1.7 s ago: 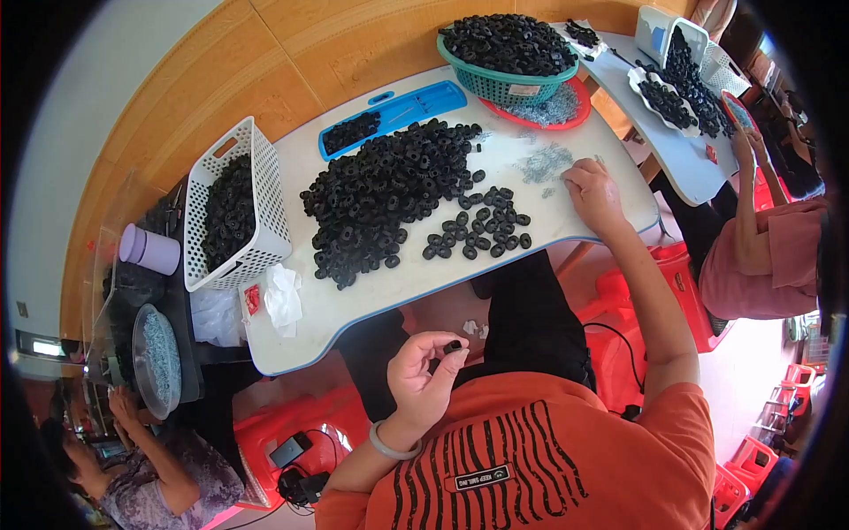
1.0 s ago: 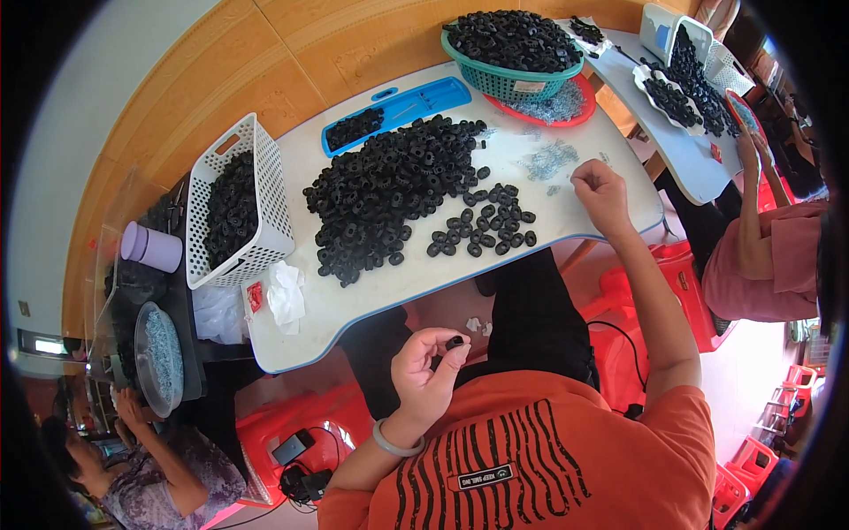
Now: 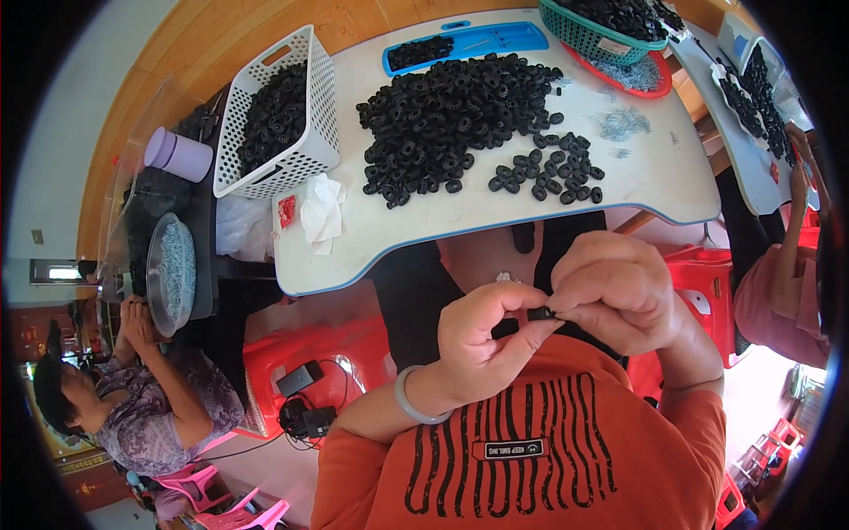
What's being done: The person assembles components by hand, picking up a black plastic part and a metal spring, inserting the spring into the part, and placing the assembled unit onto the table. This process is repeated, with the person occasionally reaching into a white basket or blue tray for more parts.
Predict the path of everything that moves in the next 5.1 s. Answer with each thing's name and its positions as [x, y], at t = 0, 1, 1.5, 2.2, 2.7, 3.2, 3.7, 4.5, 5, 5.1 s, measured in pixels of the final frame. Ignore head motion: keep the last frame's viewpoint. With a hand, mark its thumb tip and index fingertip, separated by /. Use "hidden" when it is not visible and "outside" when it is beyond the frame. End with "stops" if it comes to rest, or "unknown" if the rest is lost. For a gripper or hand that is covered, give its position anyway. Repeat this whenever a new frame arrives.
black oval plastic housing: [540, 314] [482, 239] [459, 220] [456, 220] [451, 219] [449, 213] [453, 214] [475, 159] [506, 202] [500, 202]
small metal spring: [554, 313] hidden hidden hidden hidden hidden hidden [485, 155] [517, 198] [510, 198]
small black plastic plunger: hidden hidden hidden hidden hidden hidden [451, 28] [500, 143] [555, 171] [572, 169]
left hand: [547, 325]/[542, 300] [489, 247]/[484, 235] [463, 227]/[458, 218] [465, 226]/[458, 218] [458, 224]/[450, 215] [457, 220]/[451, 213] [459, 221]/[453, 213] [494, 185]/[467, 142] [519, 232]/[499, 178] [517, 235]/[497, 181]
right hand: [565, 309]/[564, 305] [471, 47]/[467, 45] [457, 48]/[456, 43] [451, 58]/[451, 55] [463, 61]/[449, 58] [465, 58]/[462, 58] [450, 19]/[450, 15] [513, 155]/[501, 123] [561, 186]/[548, 156] [578, 186]/[566, 156]

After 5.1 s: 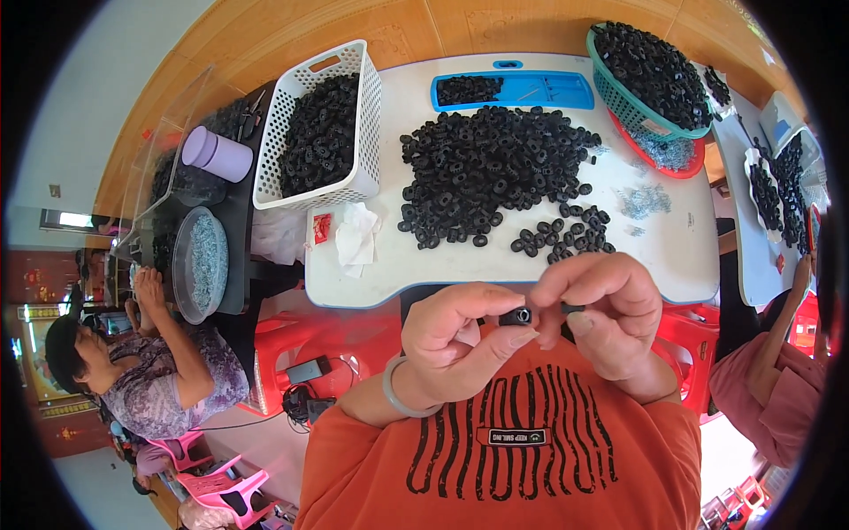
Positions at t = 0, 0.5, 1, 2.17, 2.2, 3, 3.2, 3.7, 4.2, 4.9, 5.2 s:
black oval plastic housing: [515, 317] [527, 335] [520, 334] hidden hidden [384, 204] hidden hidden hidden hidden hidden
small black plastic plunger: [573, 307] [552, 331] [532, 334] hidden hidden hidden hidden hidden hidden hidden hidden
left hand: [521, 341]/[516, 304] [531, 357]/[531, 321] [531, 348]/[522, 328] [537, 342]/[526, 331] [536, 340]/[527, 329] [390, 214]/[381, 204] [318, 153]/[298, 145] [439, 217]/[415, 196] [429, 213]/[398, 190] [470, 212]/[418, 174] [473, 214]/[424, 176]
right hand: [574, 318]/[571, 301] [553, 340]/[548, 330] [543, 328]/[539, 333] [529, 332]/[518, 334] [528, 330]/[516, 333] [494, 324]/[477, 320] [503, 309]/[492, 304] [538, 179]/[539, 179] [459, 96]/[484, 80] [464, 100]/[486, 79] [467, 100]/[487, 78]

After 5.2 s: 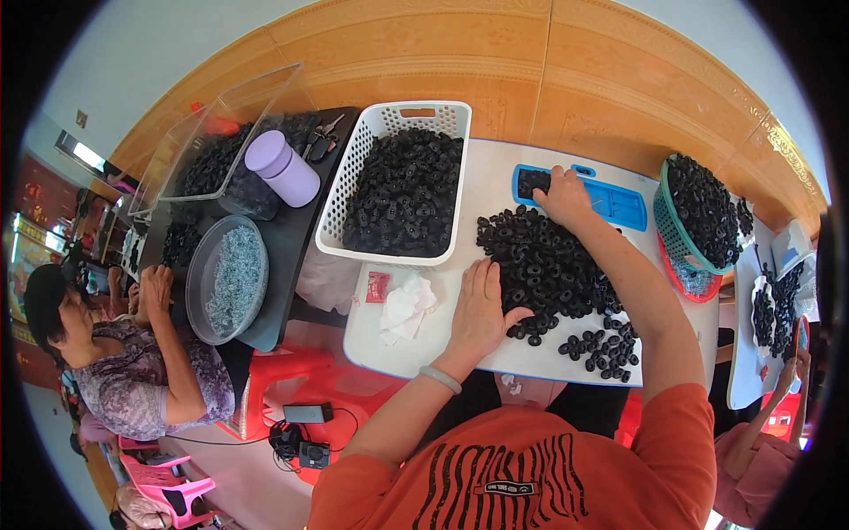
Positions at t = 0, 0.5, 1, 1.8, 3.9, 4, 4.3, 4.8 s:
handful of small black plastic plungers: hidden hidden hidden hidden hidden hidden [444, 308] [452, 326]
right hand: [537, 193]/[558, 175] [543, 195]/[558, 178] [545, 193]/[557, 180] [542, 193]/[554, 186] [437, 327]/[445, 319] [437, 327]/[444, 319] [439, 326]/[445, 319] [463, 320]/[463, 317]

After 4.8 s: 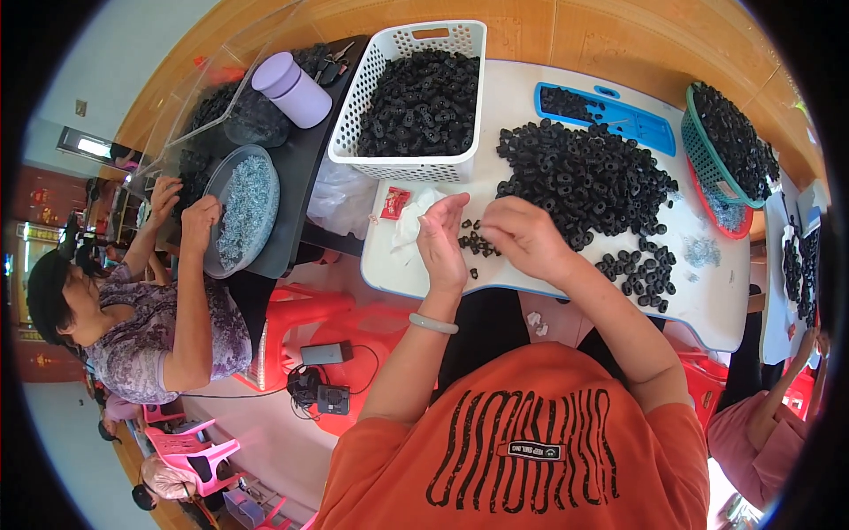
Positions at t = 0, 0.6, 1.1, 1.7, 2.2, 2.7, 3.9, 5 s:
black oval plastic housing: hidden hidden [667, 289] [693, 288] [657, 323] hidden [591, 308] [589, 311]
left hand: [417, 218]/[455, 197] [481, 278]/[474, 268] [480, 284]/[481, 279] [556, 289]/[562, 285] [652, 335]/[661, 311] [607, 299]/[606, 309] [595, 312]/[599, 312] [593, 313]/[597, 313]
right hand: [490, 232]/[490, 228] [681, 286]/[681, 283] [676, 295]/[682, 286] [688, 291]/[690, 288] [664, 331]/[665, 321] [695, 290]/[698, 286] [681, 279]/[685, 274] [696, 288]/[699, 279]

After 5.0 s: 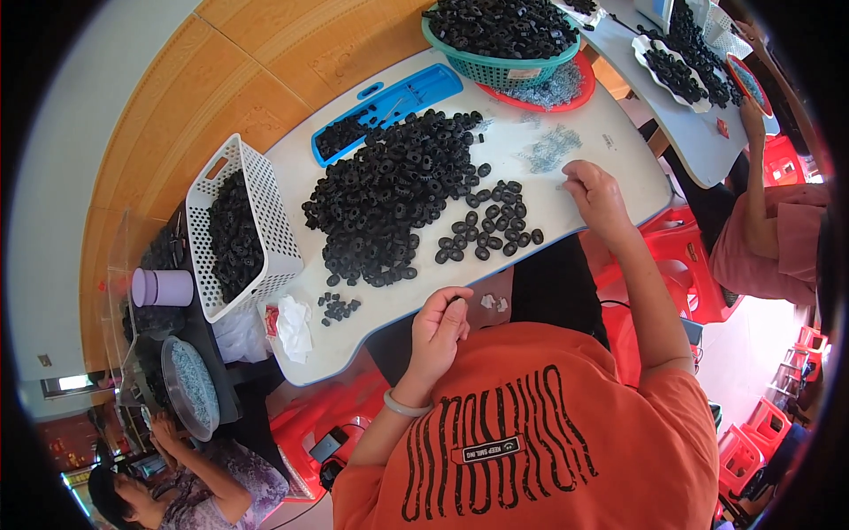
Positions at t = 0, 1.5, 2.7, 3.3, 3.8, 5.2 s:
black oval plastic housing: [456, 301] [472, 339] [398, 335] [413, 339] [407, 332] [432, 338]
small metal spring: [562, 184] [474, 326] [398, 335] [417, 336] [413, 327] hidden
left hand: [459, 300]/[470, 294] [486, 349]/[477, 330] [405, 347]/[407, 315] [420, 344]/[415, 321] [422, 333]/[410, 315] [446, 347]/[435, 326]
right hand: [571, 185]/[568, 175] [483, 331]/[474, 319] [419, 348]/[411, 332] [447, 344]/[433, 337] [436, 339]/[423, 328] [456, 328]/[440, 327]

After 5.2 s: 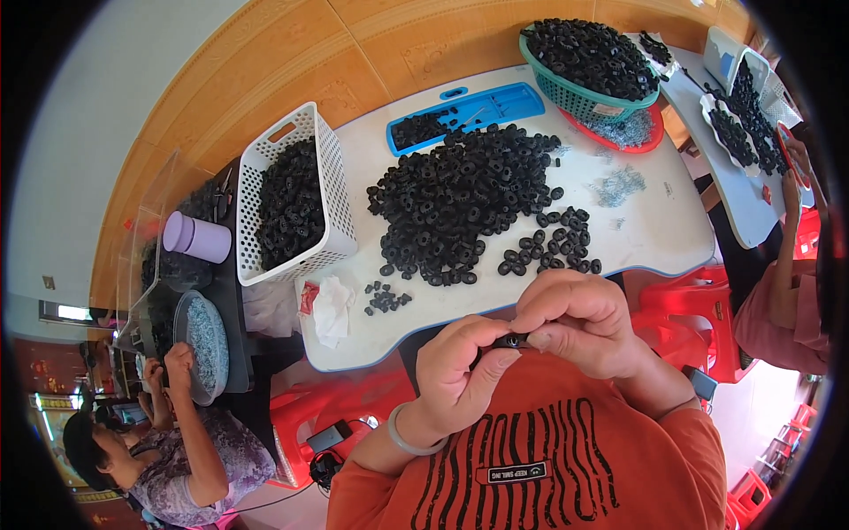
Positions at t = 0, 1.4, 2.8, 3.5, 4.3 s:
black oval plastic housing: [508, 341] [502, 356] [519, 366] [421, 299] hidden
left hand: [516, 352]/[509, 330] [511, 363]/[504, 357] [528, 376]/[522, 356] [421, 309]/[416, 300] [474, 291]/[474, 271]
right hand: [534, 334]/[523, 329] [519, 350]/[515, 352] [532, 371]/[513, 366] [504, 331]/[489, 332] [539, 309]/[542, 308]

